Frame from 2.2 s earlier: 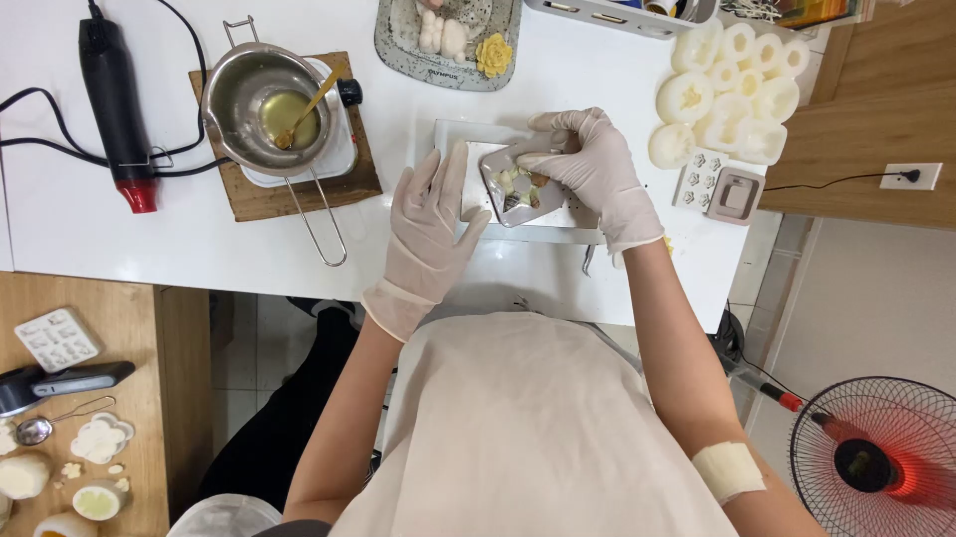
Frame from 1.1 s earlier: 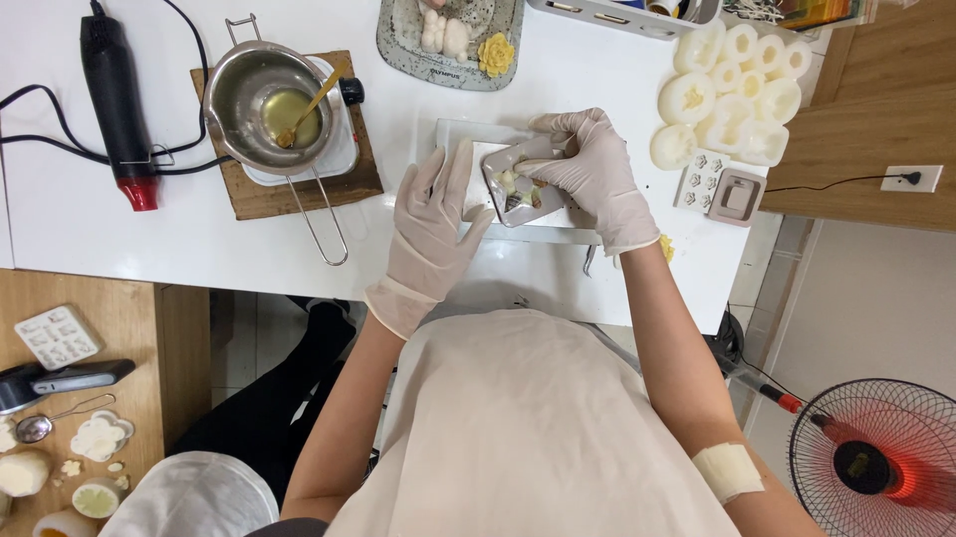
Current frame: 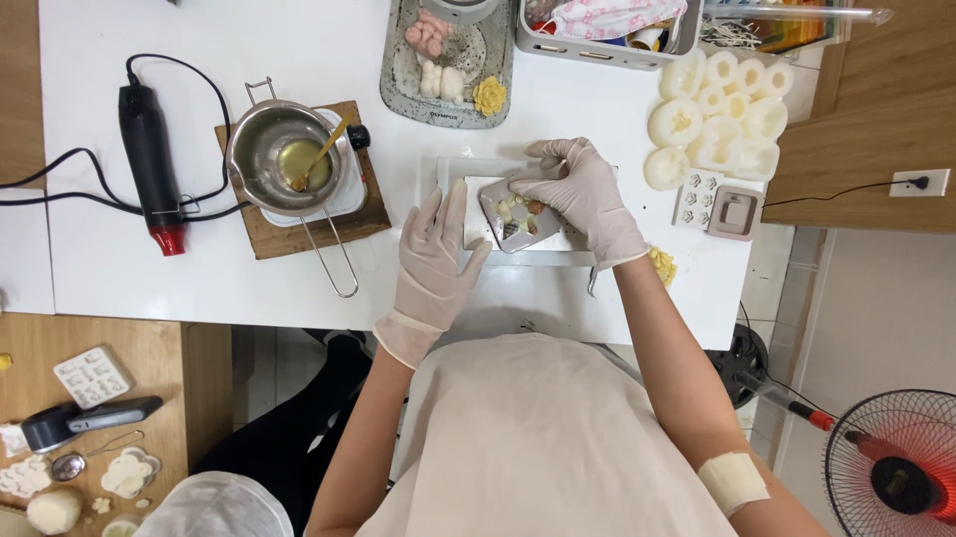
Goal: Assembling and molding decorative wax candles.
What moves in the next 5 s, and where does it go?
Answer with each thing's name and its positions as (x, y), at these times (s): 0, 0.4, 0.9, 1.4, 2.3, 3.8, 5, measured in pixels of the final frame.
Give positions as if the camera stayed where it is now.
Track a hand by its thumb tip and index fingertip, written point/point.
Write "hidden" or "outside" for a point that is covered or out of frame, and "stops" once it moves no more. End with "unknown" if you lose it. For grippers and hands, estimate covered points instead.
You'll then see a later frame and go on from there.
metal tweezers: (592, 280) (592, 280) (592, 280) (592, 280) hidden (656, 243) (593, 217)
left hand: (485, 246)/(459, 187) (485, 248)/(461, 189) (488, 248)/(462, 187) (488, 248)/(465, 189) (479, 227)/(455, 208) (536, 240)/(479, 170) (540, 253)/(489, 174)
right hand: (515, 193)/(531, 155) (516, 202)/(527, 154) (513, 203)/(523, 154) (514, 201)/(523, 152) (573, 179)/(552, 179) (653, 237)/(650, 246) (580, 207)/(585, 217)

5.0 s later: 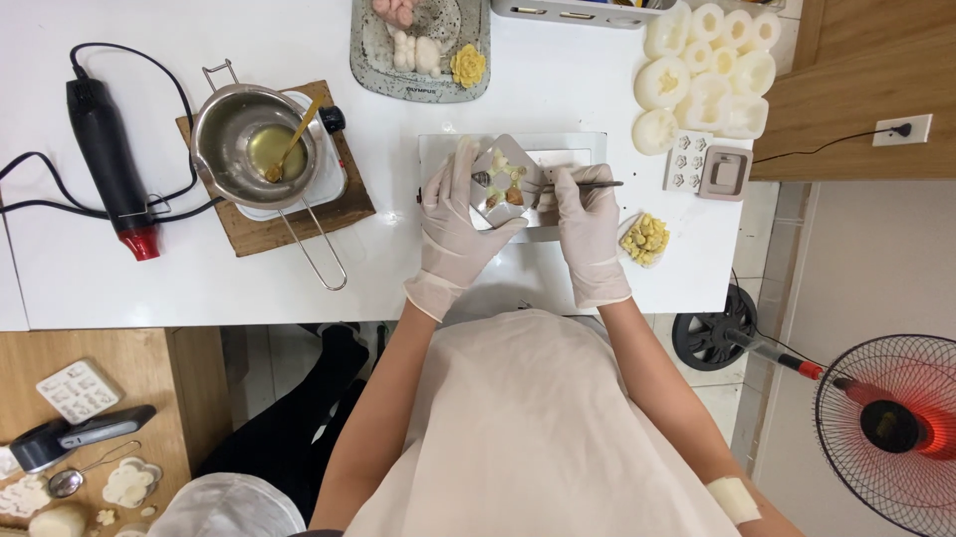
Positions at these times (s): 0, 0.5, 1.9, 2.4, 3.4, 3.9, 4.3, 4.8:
square gray mold with wax shells: (503, 180) (504, 182) (504, 182) (503, 183) (486, 173) (476, 168) (475, 183) (494, 190)
metal tweezers: (577, 185) (574, 173) (574, 176) (567, 188) (391, 108) (271, 114) (303, 140) (320, 154)
left hand: (523, 225)/(465, 143) (524, 225)/(468, 147) (522, 225)/(468, 146) (523, 226)/(472, 147) (507, 222)/(464, 155) (467, 208)/(429, 140) (491, 229)/(455, 150) (507, 237)/(472, 161)
right hand: (563, 175)/(568, 185) (554, 161)/(556, 173) (553, 170)/(557, 180) (549, 179)/(553, 193) (384, 100)/(393, 113) (273, 120)/(273, 108) (301, 149)/(306, 128) (315, 164)/(322, 142)

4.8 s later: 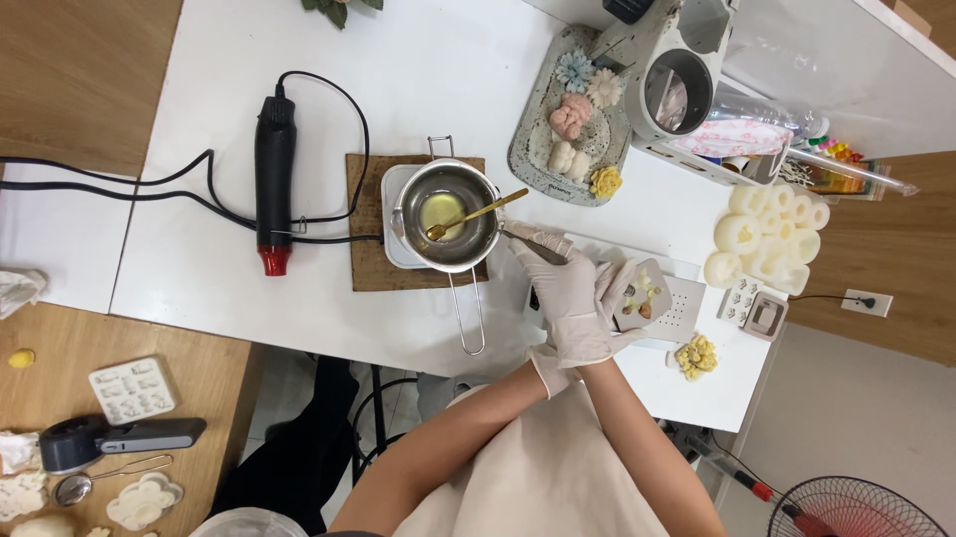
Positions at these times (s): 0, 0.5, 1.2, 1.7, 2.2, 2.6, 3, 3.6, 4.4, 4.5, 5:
square gray mold with wax shells: (642, 294) (644, 279) (667, 305) (660, 308) (617, 285) (628, 290) (641, 293) (730, 325) (817, 352) (826, 357) (837, 371)
metal tweezers: (532, 246) (559, 257) (725, 348) (659, 331) (610, 317) stops
left hand: (644, 335)/(629, 266) (642, 319)/(612, 259) (660, 348)/(653, 272) (670, 346)/(639, 286) (602, 311)/(585, 296) (616, 311)/(624, 308) (643, 322)/(623, 300) (719, 326)/(705, 308) (794, 330)/(791, 326) (807, 338)/(807, 333) (813, 358)/(809, 349)
right hand: (516, 251)/(519, 231) (569, 256)/(568, 245) (750, 360)/(751, 341) (667, 339)/(671, 327) (745, 320)/(725, 306) (689, 298)/(672, 281) (682, 300)/(663, 289) (782, 337)/(752, 318) (863, 376)/(843, 359) (867, 378)/(851, 366) (875, 382)/(865, 381)

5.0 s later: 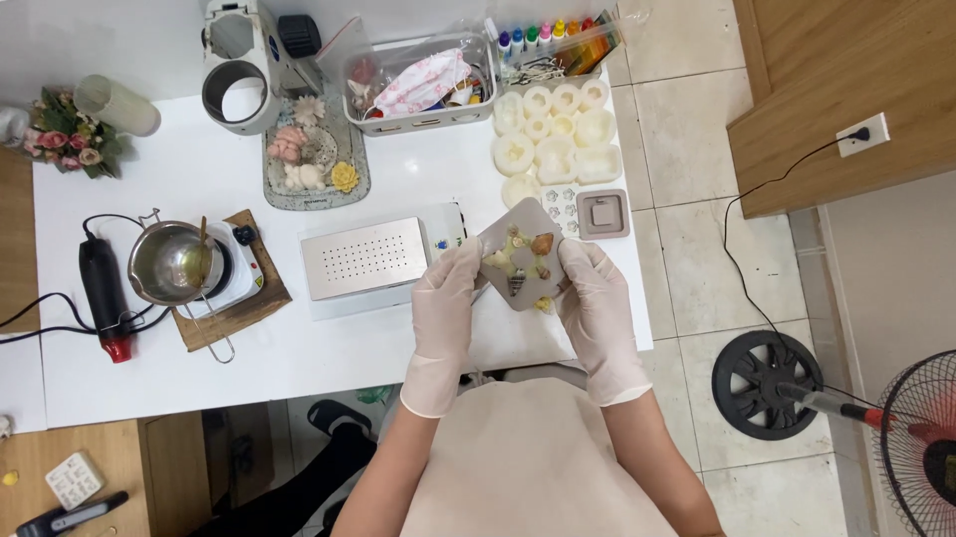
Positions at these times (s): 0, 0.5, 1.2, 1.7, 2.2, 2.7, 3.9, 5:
square gray mold with wax shells: (524, 255) (607, 224) (624, 222) stops
clear tub of yellow wax pieces: (544, 304) (544, 304) (544, 304) (553, 295) (556, 297) (559, 295) (568, 286) (584, 178)
flat rounded white silicone mold: (532, 288) (532, 288) (532, 288) hidden hidden hidden (554, 309) (566, 300)
left hand: (471, 252)/(483, 246) (428, 301)/(446, 297) (422, 325)/(438, 323) (539, 303)/(528, 299) (529, 294)/(522, 296) (526, 286)/(527, 298) (550, 290)/(549, 287) (541, 303)/(545, 295)
right hand: (571, 249)/(561, 253) (642, 226)/(632, 227) (649, 243)/(644, 250) (586, 299)/(584, 304) (588, 295)/(581, 300) (588, 289)/(583, 292) (563, 315)/(563, 252) (585, 207)/(582, 151)

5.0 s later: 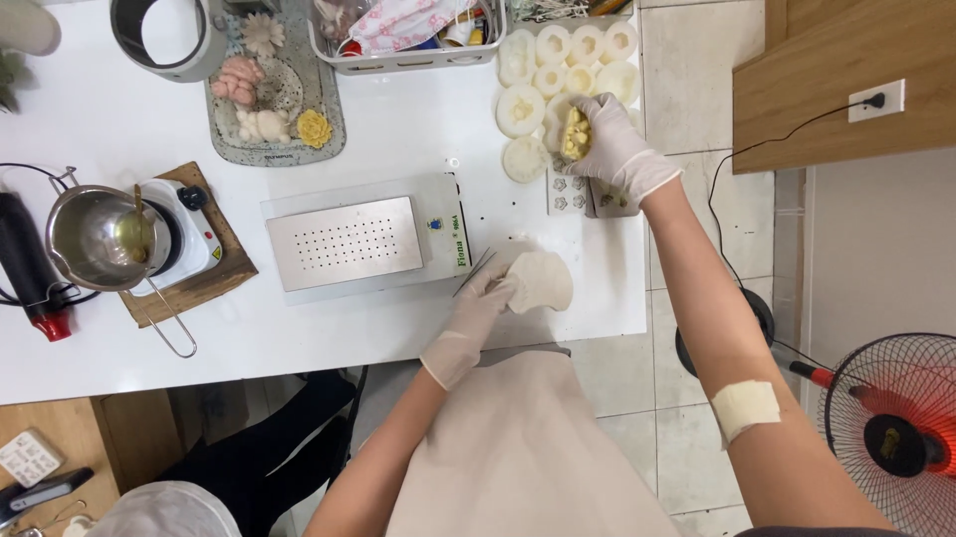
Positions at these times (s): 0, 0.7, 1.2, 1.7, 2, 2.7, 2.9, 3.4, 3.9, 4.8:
flat rounded white silicone mold: (539, 280) (430, 301) (315, 237) (320, 242) (315, 250) (348, 247) (351, 258) (327, 260) (313, 260) (349, 244)
left hand: (511, 282)/(516, 270) (398, 315)/(403, 294) (284, 242)/(283, 217) (298, 240)/(290, 220) (308, 265)/(275, 237) (326, 266)/(325, 240) (333, 272)/(339, 246) (309, 280)/(314, 257) (296, 279)/(299, 254) (329, 265)/(330, 235)
right hand: (570, 170)/(574, 98) (562, 152)/(553, 85) (513, 190)/(553, 101) (381, 254)/(391, 181) (338, 288)/(342, 206) (353, 285)/(365, 210) (358, 293)/(352, 226) (323, 295)/(341, 222) (313, 295)/(324, 218) (370, 281)/(373, 208)

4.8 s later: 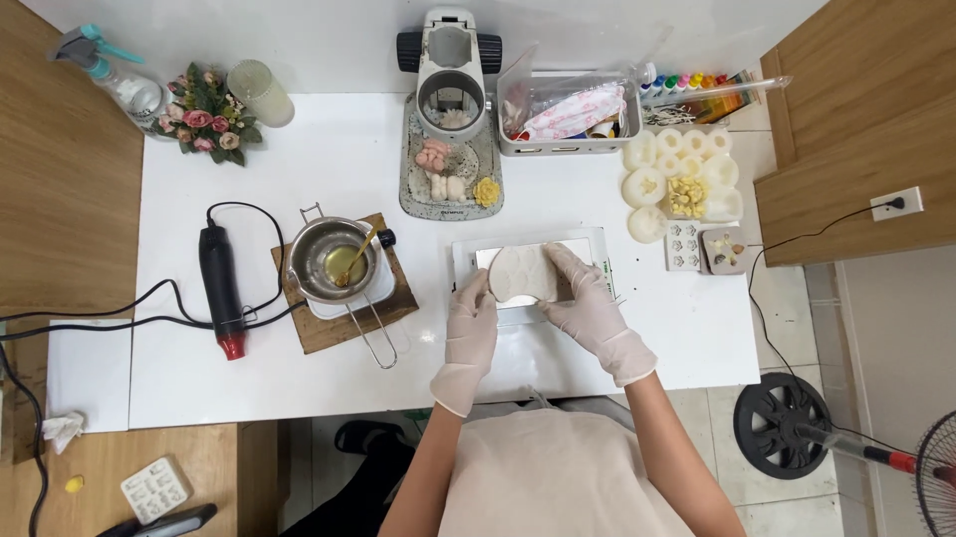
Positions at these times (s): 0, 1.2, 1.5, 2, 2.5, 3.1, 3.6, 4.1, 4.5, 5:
metal tweezers: (584, 327) (584, 327) (584, 327) (584, 327) (584, 327) hidden hidden (621, 317) (649, 292) (674, 272)
flat rounded white silicone mold: (524, 274) (356, 356) outside outside (90, 511) (563, 315) (577, 278) stops
left hand: (490, 298)/(488, 275) (363, 388)/(340, 336) outside outside outside/(77, 520) (540, 298)/(543, 299) (521, 352)/(501, 351) (556, 375)/(525, 374) (609, 397)/(584, 392) unknown
right hand: (541, 305)/(549, 246) (660, 277)/(651, 250) (649, 259)/(642, 232) (633, 261)/(626, 236) (625, 264)/(617, 242) (577, 296)/(564, 285) (601, 261)/(601, 243) (628, 312)/(626, 331) (641, 294)/(646, 303) (665, 277)/(675, 278)

